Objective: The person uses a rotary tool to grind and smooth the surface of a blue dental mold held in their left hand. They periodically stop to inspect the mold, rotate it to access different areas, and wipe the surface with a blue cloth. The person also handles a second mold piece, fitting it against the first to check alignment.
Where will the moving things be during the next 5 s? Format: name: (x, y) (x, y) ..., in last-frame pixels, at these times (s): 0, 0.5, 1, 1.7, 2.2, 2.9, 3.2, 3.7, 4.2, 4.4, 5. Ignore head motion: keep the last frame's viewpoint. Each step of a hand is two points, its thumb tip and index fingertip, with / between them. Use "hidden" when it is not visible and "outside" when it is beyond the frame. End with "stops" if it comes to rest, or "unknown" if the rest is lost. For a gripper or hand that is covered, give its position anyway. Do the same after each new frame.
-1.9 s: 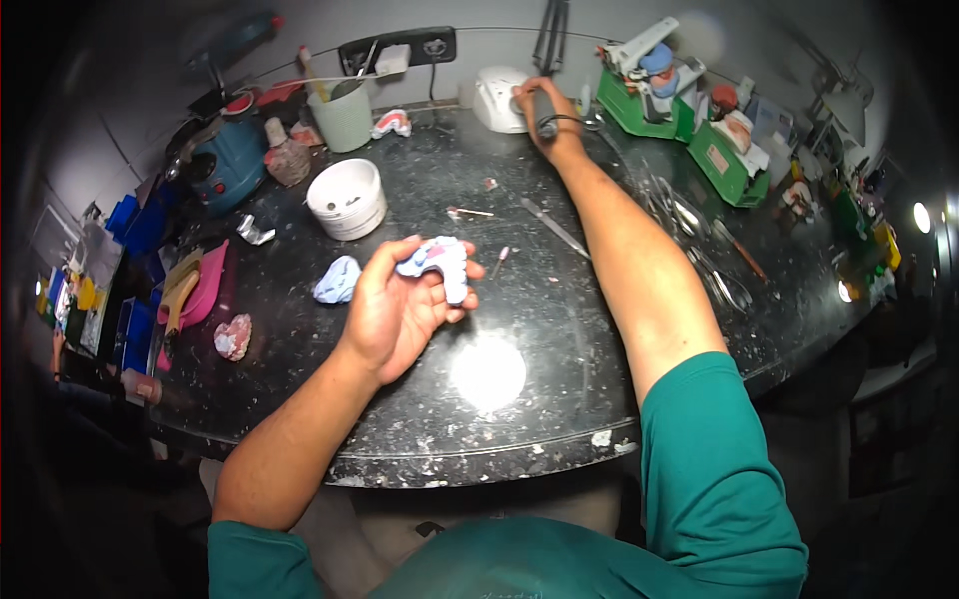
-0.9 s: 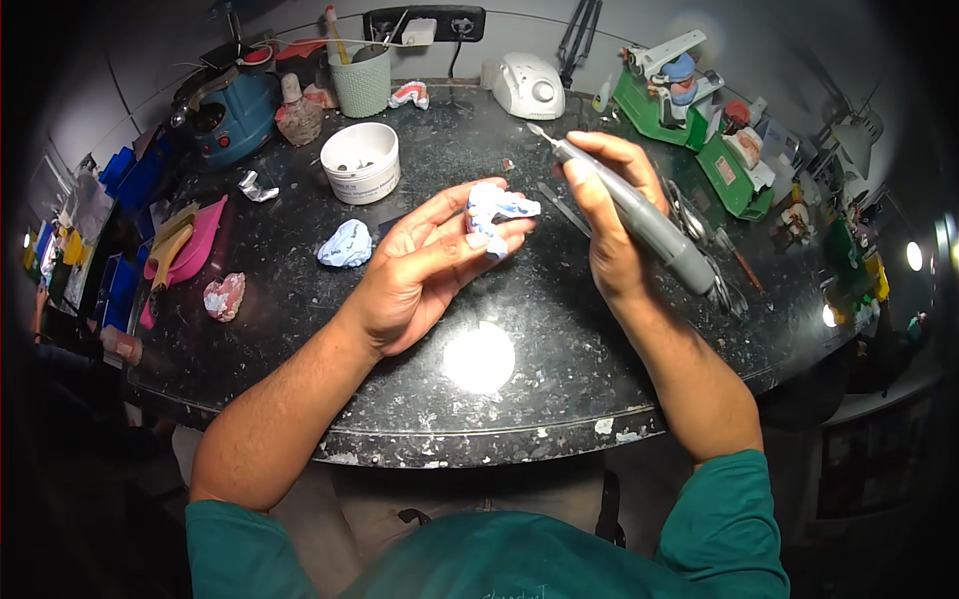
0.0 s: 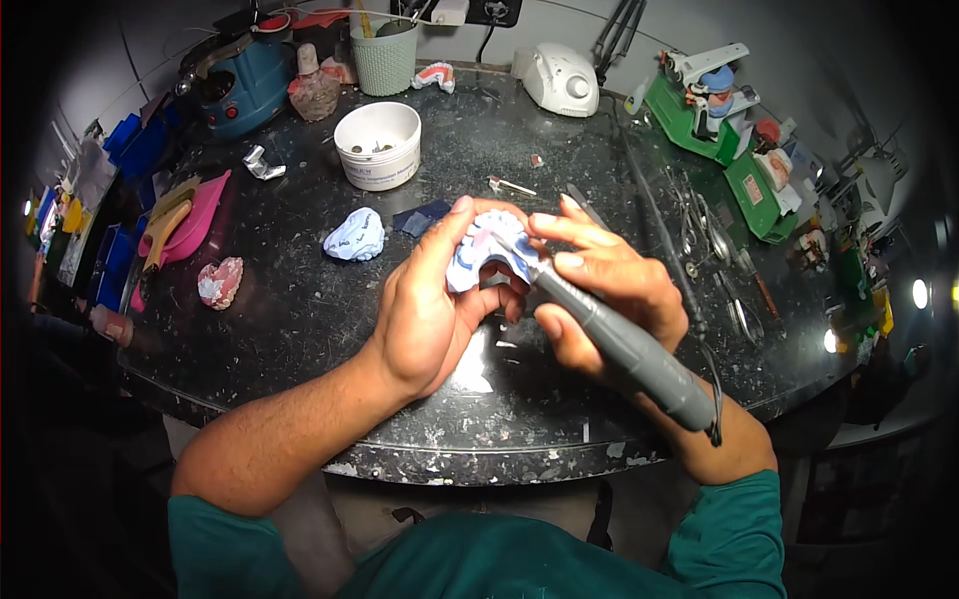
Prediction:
blue horseshoe-shaped dental mold with pink insert: (491, 244) (504, 280) (497, 288) stops
gray rotary tool handpiece: (622, 344) (617, 380) (616, 379) (616, 381) (617, 383) (617, 384) (621, 388) (617, 384) (618, 384) (618, 390) (627, 386)
left hand: (450, 203)/(520, 217) (461, 226)/(544, 247) (473, 237)/(545, 258) (475, 243)/(550, 261) stops
right hand: (526, 313)/(555, 264) (542, 375)/(568, 317) (541, 379)/(566, 321) (536, 365)/(558, 321) (536, 370)/(556, 321) (537, 370)/(561, 324) (538, 372)/(560, 330) (536, 370)/(559, 325) (537, 370)/(562, 326) (539, 380)/(560, 329) (543, 375)/(572, 326)

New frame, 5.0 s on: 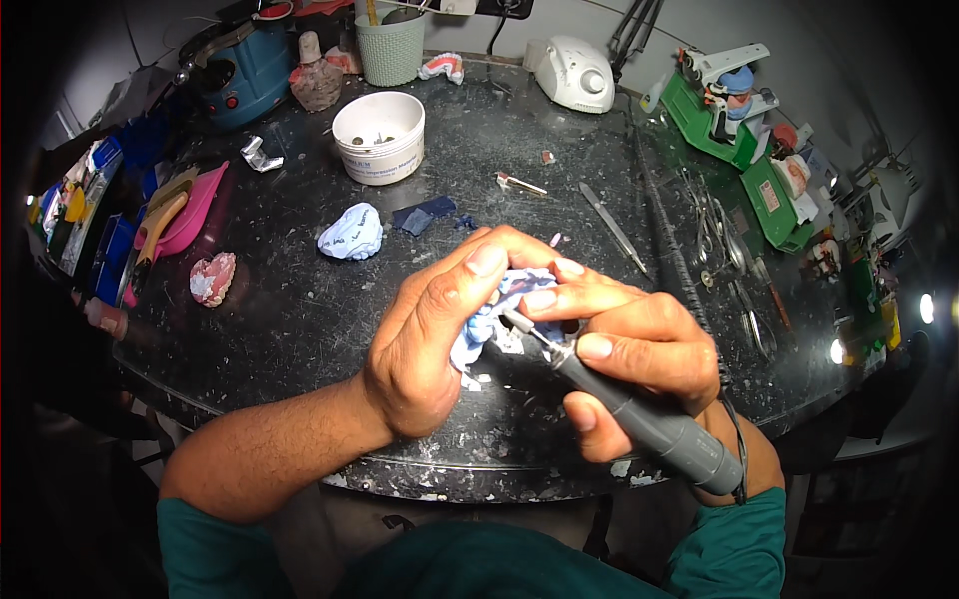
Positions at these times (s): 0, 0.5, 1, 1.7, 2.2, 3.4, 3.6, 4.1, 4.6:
blue horseshoe-shaped dental mold with pink insert: (501, 302) (509, 225) (474, 226) (477, 235) (477, 239) (479, 243) stops
gray rotary tool handpiece: (643, 416) (678, 395) (653, 422) (647, 418) (635, 419) stops
left hand: (480, 250)/(565, 276) (539, 291)/(528, 166) (524, 271)/(465, 78) (512, 280)/(501, 112) (512, 289)/(505, 121) unknown
right hand: (550, 397)/(586, 349) (582, 377)/(646, 306) (576, 427)/(619, 357) (564, 411)/(601, 350) (548, 409)/(585, 353) stops

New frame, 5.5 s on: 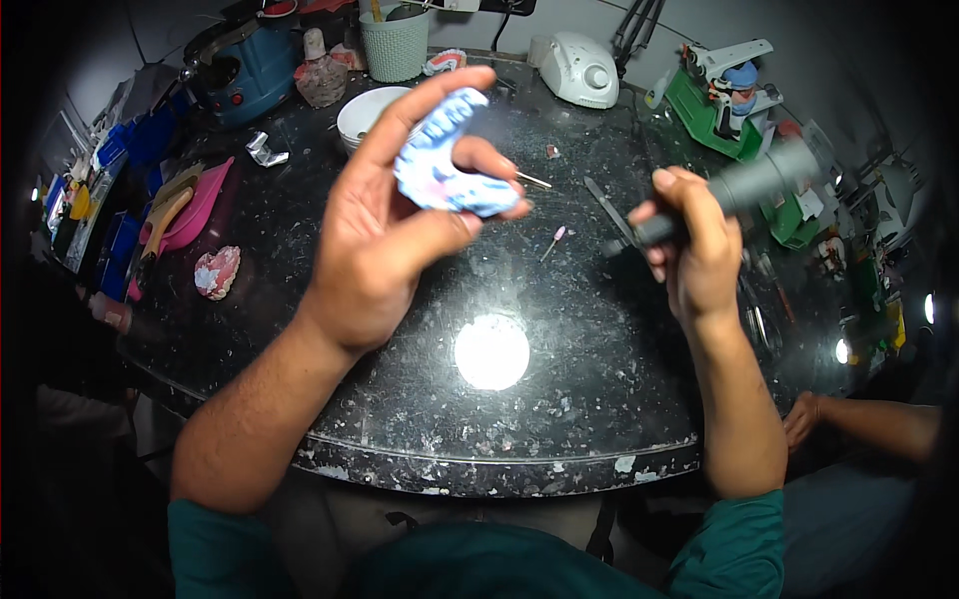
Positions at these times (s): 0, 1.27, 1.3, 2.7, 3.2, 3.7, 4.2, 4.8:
blue horseshoe-shaped dental mold with pink insert: (435, 162) (309, 90) (310, 89) (504, 283) (504, 283) (504, 283) (504, 283) (493, 286)
blue solid dental mold with writing: hidden (378, 236) (382, 240) (391, 132) (435, 181) (425, 172) (435, 180) (392, 150)
gray rotary tool handpiece: (719, 195) (651, 177) stops
small dark blue paper scrap: hidden hidden hidden hidden (501, 190) (496, 183) (497, 197) (505, 223)
left hand: (463, 225)/(475, 79) (299, 67)/(343, 62) (295, 68)/(341, 63) (365, 79)/(436, 120) (499, 199)/(494, 188) (482, 194)/(480, 184) (482, 198)/(484, 194) (371, 131)/(446, 134)
right hand: (663, 177)/(643, 197) (393, 267)/(371, 214) (394, 271)/(375, 216) (506, 207)/(505, 204) (527, 188)/(509, 198) (530, 178)/(517, 181) (518, 192)/(507, 189) (517, 288)/(538, 268)

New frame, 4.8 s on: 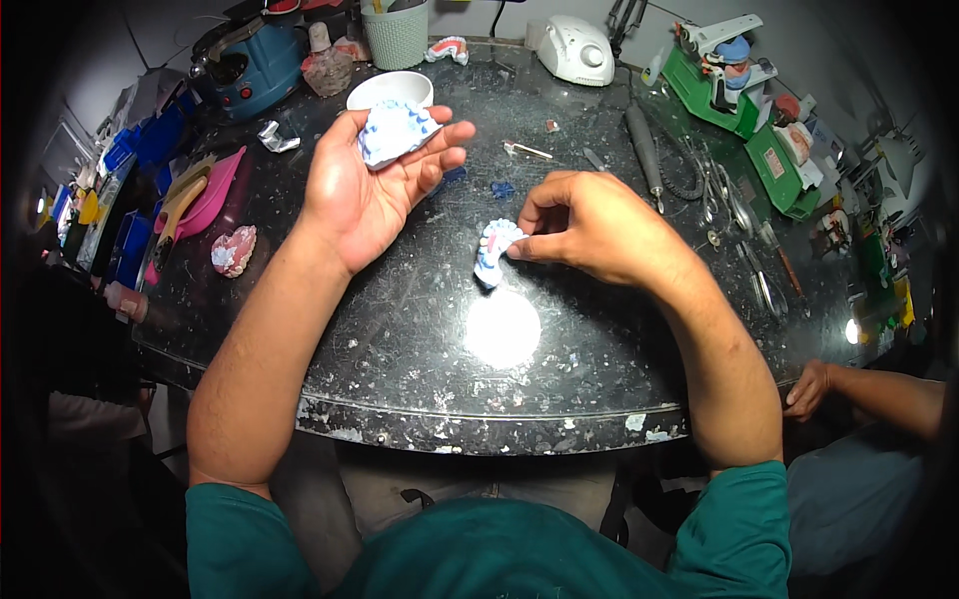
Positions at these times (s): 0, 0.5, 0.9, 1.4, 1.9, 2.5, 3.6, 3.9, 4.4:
blue horseshoe-shaped dental mold with pink insert: (496, 247) (524, 142) (535, 135) (481, 144) (480, 156) (493, 201) (472, 216) stops
blue solid dental mold with writing: (396, 132) (413, 143) (428, 149) (452, 149) (459, 141) (488, 176) (457, 191) stops
small dark blue paper scrap: (502, 189) (502, 189) (502, 189) (502, 189) hidden hidden (495, 191) (502, 188) (484, 217)
left hand: (376, 112)/(446, 112) (394, 117)/(450, 123) (394, 124)/(460, 130) (427, 140)/(487, 98) (470, 145)/(495, 124) (479, 221)/(489, 157) (456, 220)/(463, 172) (451, 215)/(458, 170) (457, 212)/(462, 168)
right hand: (519, 252)/(539, 233) (557, 129)/(528, 131) (583, 118)/(524, 125) (476, 215)/(498, 106) (483, 214)/(484, 102) (518, 191)/(524, 182) (508, 187)/(518, 178) (512, 188)/(513, 186) (507, 215)/(527, 193)

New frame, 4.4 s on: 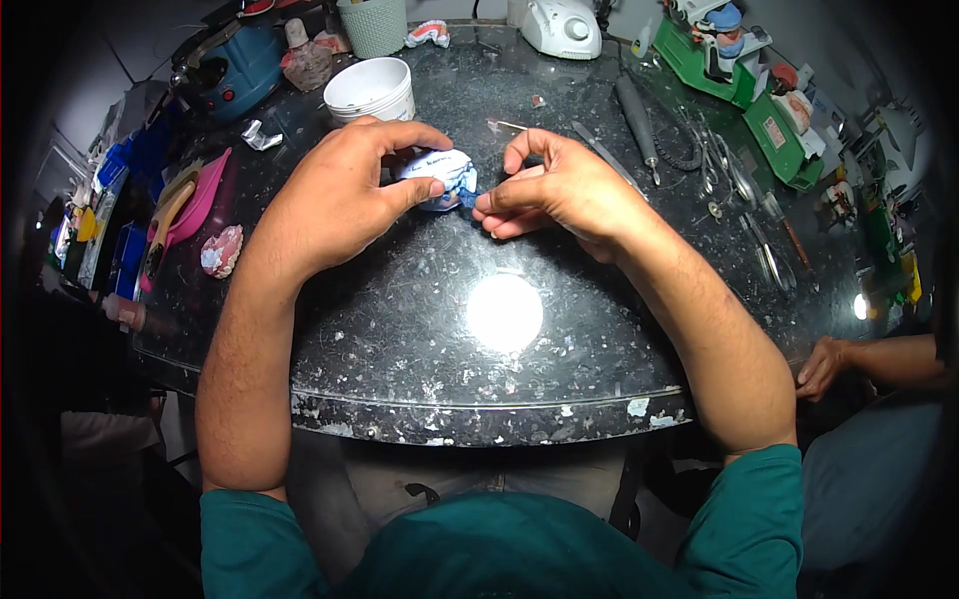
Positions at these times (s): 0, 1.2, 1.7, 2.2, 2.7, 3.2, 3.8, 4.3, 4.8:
blue horseshoe-shaped dental mold with pink insert: (445, 198) (448, 195) (459, 127) (490, 90) (481, 98) stops
blue solid dental mold with writing: (435, 169) (444, 175) (430, 116) (451, 88) (444, 95) (451, 96) (445, 94) stops
small dark blue paper scrap: (469, 199) (462, 187) (443, 88) hidden hidden hidden hidden hidden hidden
left hand: (436, 194)/(440, 149) (434, 214)/(462, 149) (446, 136)/(450, 102) (422, 98)/(443, 51) (459, 126)/(440, 58) (449, 118)/(451, 63) (446, 123)/(442, 60) (450, 125)/(444, 53) (448, 128)/(439, 52)
right hand: (490, 195)/(510, 170) (515, 128)/(516, 143) (487, 181)/(451, 113) (487, 163)/(497, 40) (476, 166)/(491, 52) (483, 161)/(497, 59) (483, 164)/(492, 57) (482, 164)/(491, 59) (486, 161)/(490, 50)

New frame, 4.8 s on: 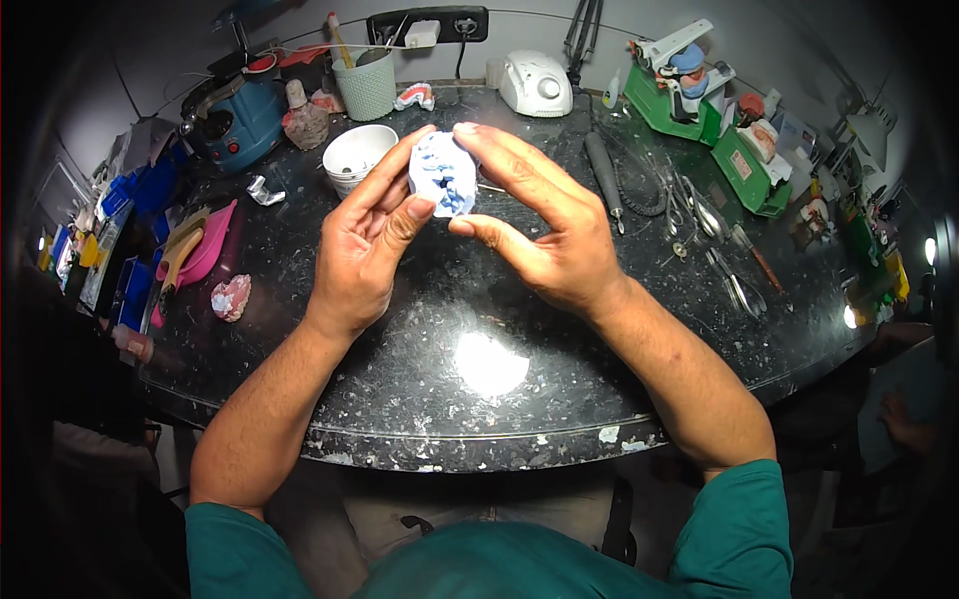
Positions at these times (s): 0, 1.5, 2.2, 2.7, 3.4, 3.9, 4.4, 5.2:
blue horseshoe-shaped dental mold with pink insert: (460, 175) (465, 191) (440, 216) (391, 240) (362, 246) (370, 242) stops
gray rotary tool handpiece: (602, 172) (602, 172) (601, 170) (615, 186) (552, 354) stops
left hand: (432, 202)/(424, 131) (412, 175)/(467, 161) (408, 178)/(474, 164) (309, 152)/(434, 207) (260, 183)/(398, 201) (280, 191)/(396, 201) (284, 213)/(394, 194) (287, 216)/(398, 193)
right hand: (465, 228)/(465, 134) (456, 255)/(492, 140) (597, 173)/(619, 195) (560, 186)/(552, 156) (455, 326)/(448, 281) (451, 319)/(458, 272) stops

